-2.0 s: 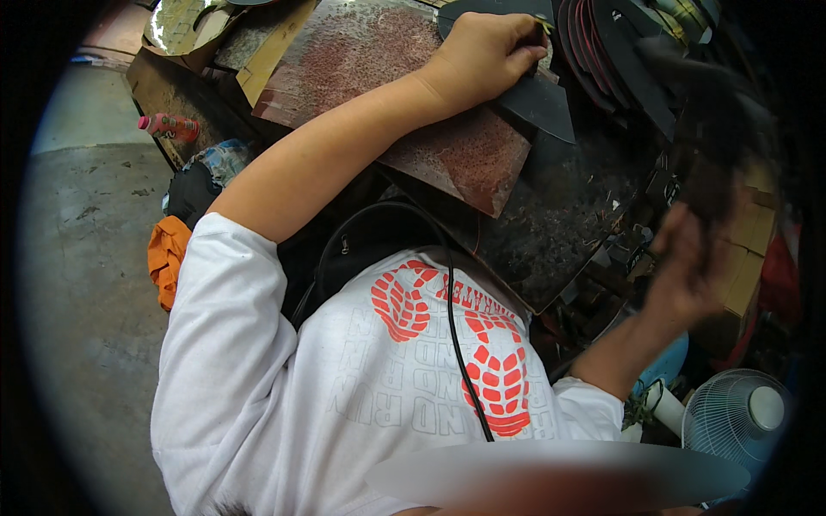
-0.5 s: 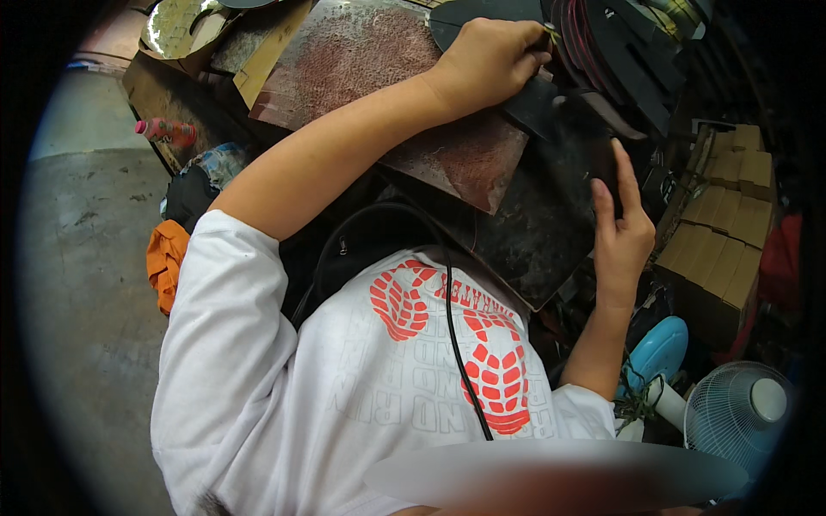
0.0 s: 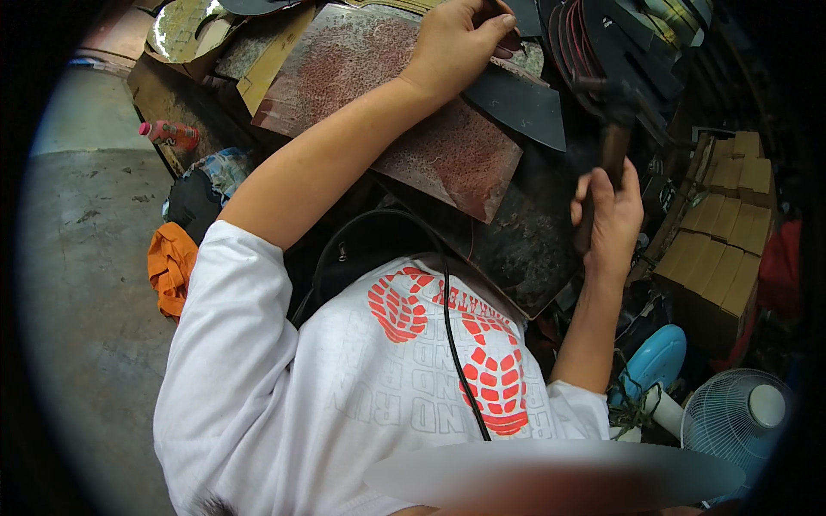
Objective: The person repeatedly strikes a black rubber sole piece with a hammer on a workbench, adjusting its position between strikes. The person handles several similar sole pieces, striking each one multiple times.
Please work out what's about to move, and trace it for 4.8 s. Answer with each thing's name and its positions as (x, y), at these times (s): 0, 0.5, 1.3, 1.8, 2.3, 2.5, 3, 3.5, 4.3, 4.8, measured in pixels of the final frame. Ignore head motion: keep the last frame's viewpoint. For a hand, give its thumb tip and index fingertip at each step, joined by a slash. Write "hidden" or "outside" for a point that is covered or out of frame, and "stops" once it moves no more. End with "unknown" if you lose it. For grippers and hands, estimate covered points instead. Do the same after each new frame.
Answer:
claw hammer: (612, 144) (597, 104) (679, 122) (574, 136) (635, 130) (762, 306) (733, 161) (572, 151) (579, 184) (579, 184)
yellow-tipped awl: (497, 13) (489, 10) (517, 27) (508, 24) (516, 26) (548, 49) (553, 61) (512, 33) outside outside
black U-shaped rubber piece: (514, 98) (507, 88) (511, 93) (506, 95) (513, 96) (520, 103) (448, 35) (478, 68) (623, 1) (646, 72)
left hand: (502, 17)/(503, 24) (498, 24)/(494, 29) (520, 47)/(518, 38) (513, 34)/(512, 33) (527, 48)/(523, 42) (538, 64)/(540, 51) (535, 71)/(539, 63) outside (449, 3)/outside outside
right hand: (590, 165)/(601, 146) (585, 132)/(598, 102) (680, 186)/(689, 140) (577, 177)/(598, 138) (637, 185)/(646, 158) (793, 280)/(768, 209) (673, 193)/(678, 157) (569, 159)/(580, 128) (595, 17)/outside outside

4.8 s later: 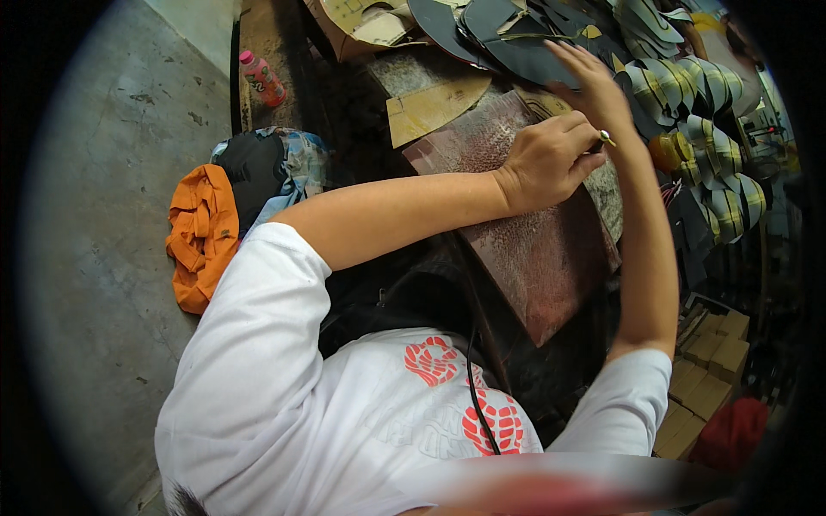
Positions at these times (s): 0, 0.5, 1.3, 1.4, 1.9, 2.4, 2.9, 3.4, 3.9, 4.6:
claw hammer: (592, 317) (592, 317) (592, 317) (593, 323) (650, 331) (616, 272) (616, 273) (616, 274) (703, 373) (666, 290)
yellow-tipped awl: (603, 138) (595, 132) (563, 131) (575, 146) (588, 183) (600, 166) (589, 163) (581, 161) (607, 185) (586, 166)
black U-shaped rubber piece: (519, 49) (533, 66) (599, 237) (596, 240) (580, 261) (582, 246) (576, 246) (573, 243) (586, 263) (581, 257)
left hand: (600, 158)/(591, 143) (596, 152)/(587, 138) (574, 134)/(570, 136) (582, 152)/(577, 151) (579, 200)/(570, 186) (602, 176)/(592, 165) (591, 173)/(585, 174) (582, 168)/(578, 169) (598, 193)/(600, 186) (586, 177)/(581, 178)
right hand: (553, 83)/(556, 46) (568, 58)/(561, 38) (597, 330)/(618, 302) (581, 335)/(605, 311) (633, 346)/(653, 327) (606, 286)/(625, 263) (605, 289)/(626, 266) (607, 291)/(626, 268) (712, 327)/(733, 292) (654, 312)/(677, 287)

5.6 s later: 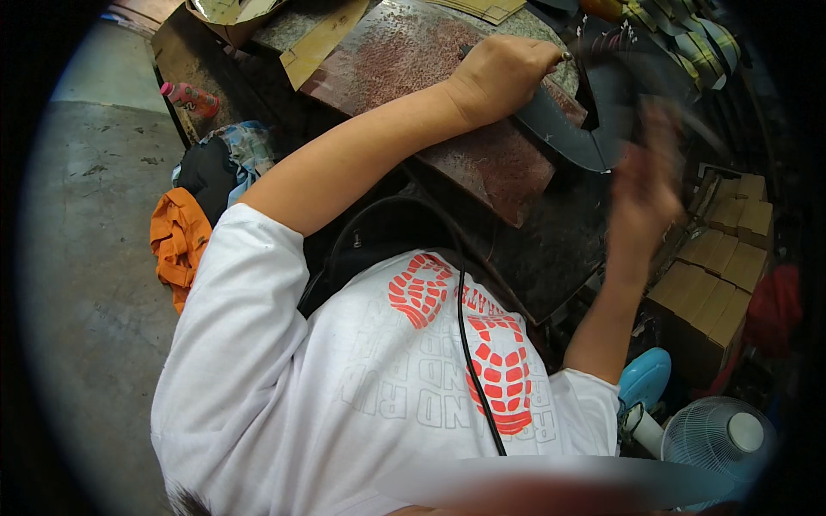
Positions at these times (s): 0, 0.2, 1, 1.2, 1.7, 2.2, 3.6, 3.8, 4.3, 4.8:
claw hammer: (639, 110) (614, 143) (648, 132) (755, 273) (637, 147) (598, 131) (588, 145) (672, 133) (589, 149) (752, 266)
yellow-tipped awl: (561, 57) (513, 31) (524, 37) (534, 43) (519, 35) (529, 28) (516, 31) (526, 37) (508, 31) (538, 43)
black U-shaped rubber piece: (555, 129) (540, 118) (544, 124) (548, 125) (553, 113) (537, 115) (528, 117) (536, 122) (524, 112) (539, 122)
left hand: (546, 61)/(539, 53) (524, 37)/(518, 40) (530, 45)/(523, 45) (543, 57)/(537, 50) (523, 35)/(521, 39) (531, 34)/(523, 28) (519, 35)/(513, 43) (530, 43)/(528, 35) (519, 32)/(517, 38) (540, 52)/(536, 47)
right hand: (648, 169)/(655, 141) (613, 173)/(632, 145) (649, 177)/(672, 148) (774, 242)/(789, 187) (628, 175)/(650, 145) (601, 161)/(625, 125) (586, 175)/(605, 140) (669, 175)/(679, 135) (586, 179)/(605, 144) (742, 213)/(731, 183)

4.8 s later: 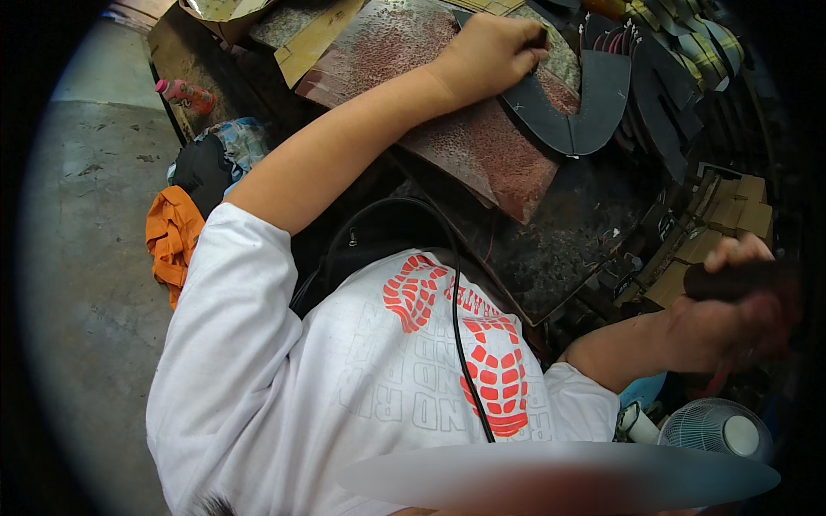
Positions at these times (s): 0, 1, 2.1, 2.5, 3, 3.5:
claw hammer: (755, 280) (756, 312) (622, 113) (604, 76) (584, 112) (586, 111)
yellow-tipped awl: (539, 39) (523, 34) outside outside (504, 10) (498, 16)
black U-shaped rubber piece: (539, 120) (537, 119) (525, 90) (506, 72) (510, 82) (511, 85)
left hand: (541, 48)/(537, 43) (530, 44)/(520, 45) outside outside (507, 20)/(504, 25) (502, 27)/(499, 29)
right hand: (748, 227)/(737, 191) (764, 329)/(766, 268) (621, 133)/(621, 119) (606, 98)/(614, 82) (583, 141)/(599, 107) (594, 142)/(610, 108)

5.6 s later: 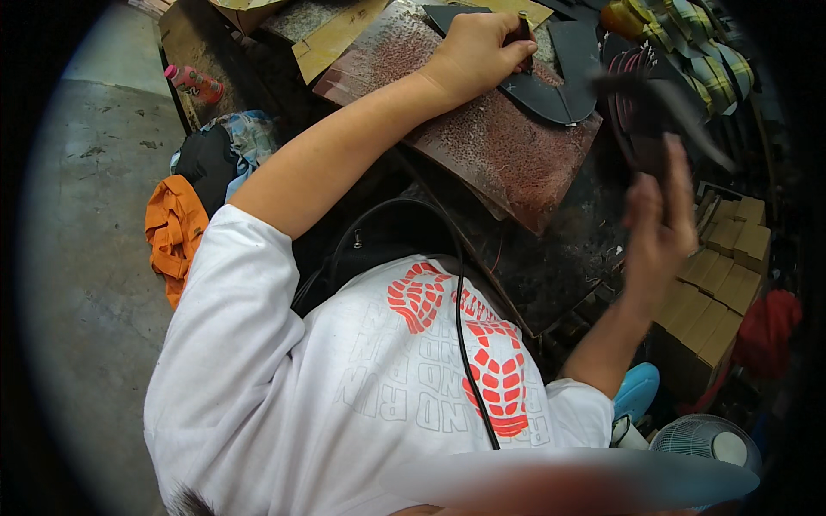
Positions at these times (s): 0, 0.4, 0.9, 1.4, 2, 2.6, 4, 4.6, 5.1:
claw hammer: (650, 139) (621, 135) (623, 139) (617, 134) (633, 142) (606, 144) (603, 142) (638, 142) (633, 139)
yellow-tipped awl: (524, 31) (538, 30) (528, 31) (536, 34) (535, 37) (532, 31) (542, 38) (574, 66) (570, 61)
black U-shaped rubber piece: (532, 94) (541, 94) (535, 91) (540, 95) (540, 95) (535, 95) (539, 96) (567, 99) (569, 98)
left hand: (536, 47)/(525, 44) (536, 52)/(538, 41) (533, 42)/(523, 45) (541, 48)/(538, 42) (538, 46)/(530, 49) (536, 43)/(529, 47) (545, 49)/(539, 55) (570, 79)/(566, 67) (569, 76)/(561, 65)
right hand: (643, 178)/(659, 155) (605, 167)/(632, 135) (628, 184)/(655, 152) (607, 171)/(634, 138) (627, 178)/(644, 147) (596, 177)/(621, 140) (595, 177)/(622, 144) (627, 173)/(648, 142) (615, 162)/(647, 128)

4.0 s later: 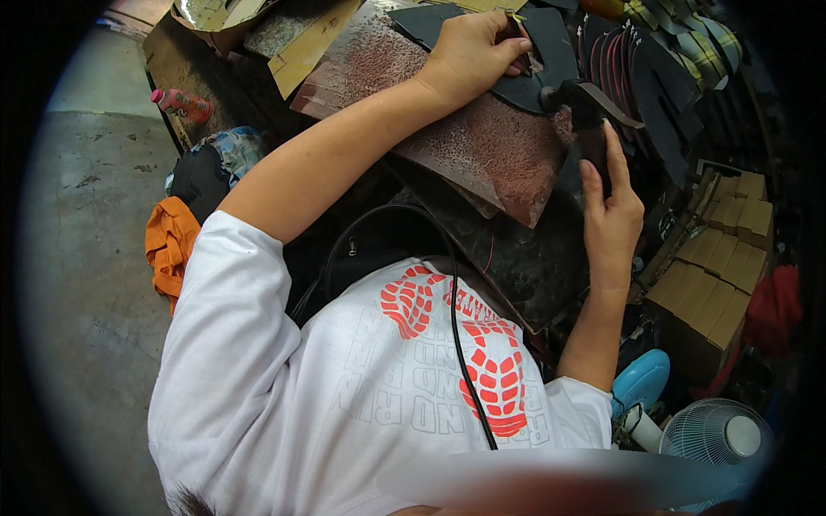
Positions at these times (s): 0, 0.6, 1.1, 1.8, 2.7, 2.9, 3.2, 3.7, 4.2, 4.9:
claw hammer: (590, 132) (626, 128) (620, 126) (587, 131) (568, 123) (568, 123) (567, 124) (567, 123) (707, 122) (728, 152)
yellow-tipped awl: (518, 30) (552, 55) (548, 51) (420, 21) outside outside (489, 24) (485, 23) (523, 27) (543, 48)
black U-shaped rubber piece: (519, 90) (547, 91) (549, 89) (506, 77) (490, 73) (487, 71) (495, 81) (494, 81) (521, 78) (535, 79)
left hand: (522, 41)/(516, 48) (550, 69)/(545, 57) (548, 66)/(539, 56) (416, 12)/(421, 7) (473, 14)/(466, 17) (489, 9)/(484, 8) (501, 32)/(500, 30) (498, 30)/(496, 28) (524, 44)/(520, 32) (532, 59)/(529, 49)
right hand: (586, 168)/(610, 131) (617, 162)/(636, 127) (603, 152)/(634, 112) (578, 158)/(600, 126) (566, 151)/(589, 112) (560, 155)/(585, 119) (557, 153)/(583, 118) (560, 154)/(586, 117) (691, 168)/(684, 132) (682, 163)/(680, 122)

